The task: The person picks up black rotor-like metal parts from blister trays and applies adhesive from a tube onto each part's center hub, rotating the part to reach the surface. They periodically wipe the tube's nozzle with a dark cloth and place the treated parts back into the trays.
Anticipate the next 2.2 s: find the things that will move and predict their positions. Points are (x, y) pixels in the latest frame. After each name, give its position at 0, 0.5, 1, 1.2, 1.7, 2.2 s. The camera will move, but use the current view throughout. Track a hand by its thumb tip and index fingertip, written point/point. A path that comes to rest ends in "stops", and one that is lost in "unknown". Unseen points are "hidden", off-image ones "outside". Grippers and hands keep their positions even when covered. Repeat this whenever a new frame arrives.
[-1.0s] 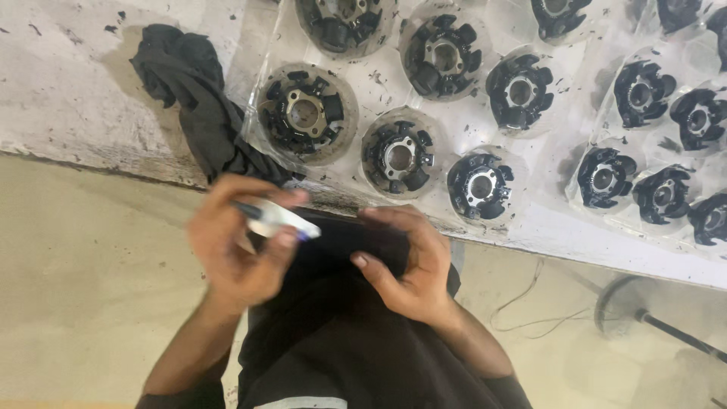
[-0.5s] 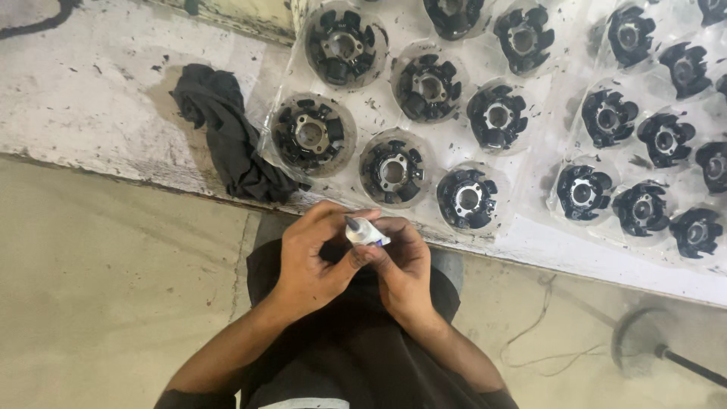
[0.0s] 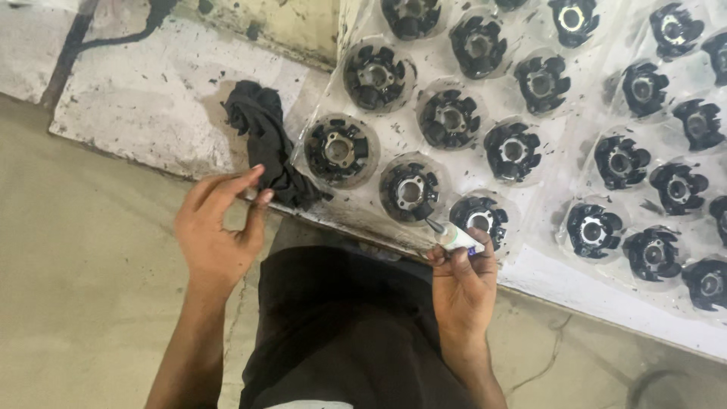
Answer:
white adhesive tube with dark nozzle: (457, 237) (496, 257) (423, 239) (428, 234) (430, 240) (399, 230)
clear blister tray of black rotor parts: (460, 80) (460, 80) (385, 120) (383, 122) (479, 56) (479, 56)
left hand: (269, 193)/(259, 172) (273, 177)/(255, 146) (242, 199)/(232, 177) (250, 198)/(246, 172) (132, 130)/(155, 127) (141, 135)/(179, 134)
right hand: (463, 251)/(470, 232) (497, 268)/(512, 256) (428, 251)/(438, 238) (433, 245)/(443, 233) (435, 252)/(446, 238) (408, 241)/(417, 223)

